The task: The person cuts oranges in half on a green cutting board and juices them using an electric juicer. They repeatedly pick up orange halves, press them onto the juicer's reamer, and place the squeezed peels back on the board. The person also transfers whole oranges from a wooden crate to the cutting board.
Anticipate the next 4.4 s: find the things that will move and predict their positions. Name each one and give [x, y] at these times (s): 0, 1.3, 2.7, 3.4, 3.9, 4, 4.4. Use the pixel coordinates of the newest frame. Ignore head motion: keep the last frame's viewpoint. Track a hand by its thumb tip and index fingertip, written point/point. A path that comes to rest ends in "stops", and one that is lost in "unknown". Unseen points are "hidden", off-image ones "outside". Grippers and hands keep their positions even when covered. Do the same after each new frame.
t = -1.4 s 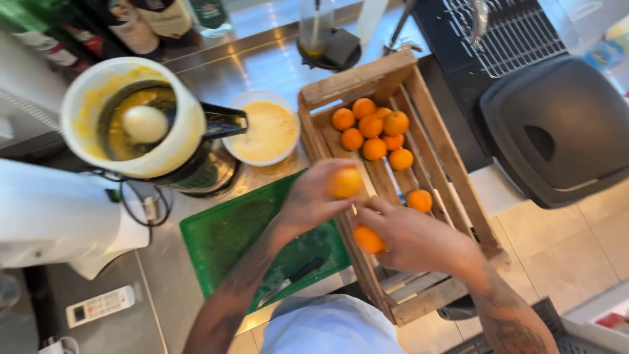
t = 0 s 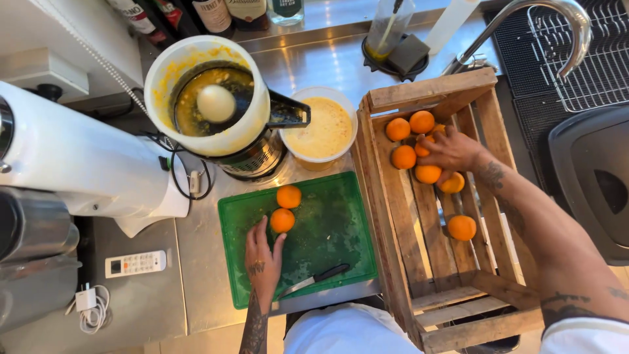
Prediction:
orange: [282, 220] [314, 208] stops
orange: [424, 148] [344, 207] stops
orange: [439, 132] [339, 233] stops
orange: [427, 172] [427, 172] [262, 238] [260, 218] stops
orange: [442, 132] [442, 132] [442, 170] [302, 238] stops
orange: [451, 182] [451, 182] [434, 212] [296, 275] [298, 279] [299, 282] [303, 278]
left hand: [283, 236]/[266, 218] [313, 220]/[306, 207] [266, 254]/[250, 230] [285, 306]/[261, 276] [300, 326]/[281, 302] [308, 327]/[290, 314] [324, 331]/[297, 322]
right hand: [437, 185]/[419, 160] [420, 206]/[421, 209] [417, 196]/[442, 161] [361, 291]/[358, 288] unknown

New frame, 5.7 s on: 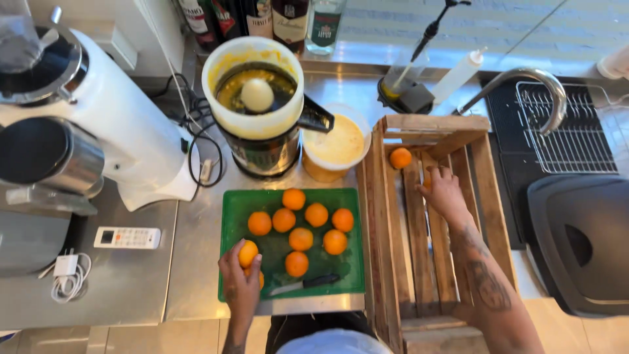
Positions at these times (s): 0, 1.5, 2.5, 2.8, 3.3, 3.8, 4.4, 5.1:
black-handled knife: [305, 284] [305, 284] [297, 282] [264, 270] [242, 260] [241, 251] [253, 261] [282, 291]
orange: [258, 280] [258, 280] [244, 250] [234, 242] [245, 246] [245, 242] [248, 245] [252, 248]
orange: [247, 254] [247, 221] [247, 221] [247, 221] [247, 221] [247, 221] [247, 221] [250, 226]
orange: [429, 181] hidden [273, 241] stops
orange: [400, 157] [231, 257] [270, 212] stops
left hand: [261, 258]/[244, 241] [175, 307]/[201, 242] [232, 251]/[223, 236] [225, 250]/[211, 228] [228, 255]/[217, 235] [226, 252]/[218, 233] [227, 254]/[220, 236] [248, 233]/[236, 203]
right hand: [418, 187]/[432, 170] [203, 281]/[221, 249] [307, 304]/[316, 297] [265, 287]/[271, 284] [237, 274]/[246, 278] [233, 265]/[242, 271] [246, 287]/[252, 279] [275, 314]/[284, 323]

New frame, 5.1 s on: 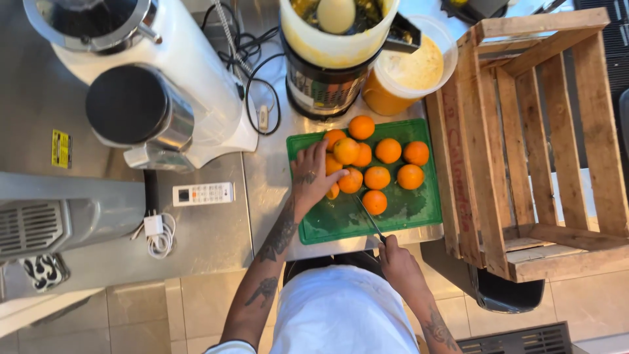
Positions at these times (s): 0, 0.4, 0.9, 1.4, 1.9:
wooden crate: [531, 148] [531, 148] [531, 148] [522, 145] [567, 198]
black-handled knife: [374, 224] [412, 212] [404, 207] stops
left hand: [345, 170]/[325, 139] [358, 182]/[345, 160] [432, 230]/[427, 209] [556, 258]/[502, 217] [566, 332]/[564, 304]
right hand: [381, 245]/[391, 252] [424, 238]/[427, 228] [482, 268]/[485, 258] [621, 253]/[605, 259] outside

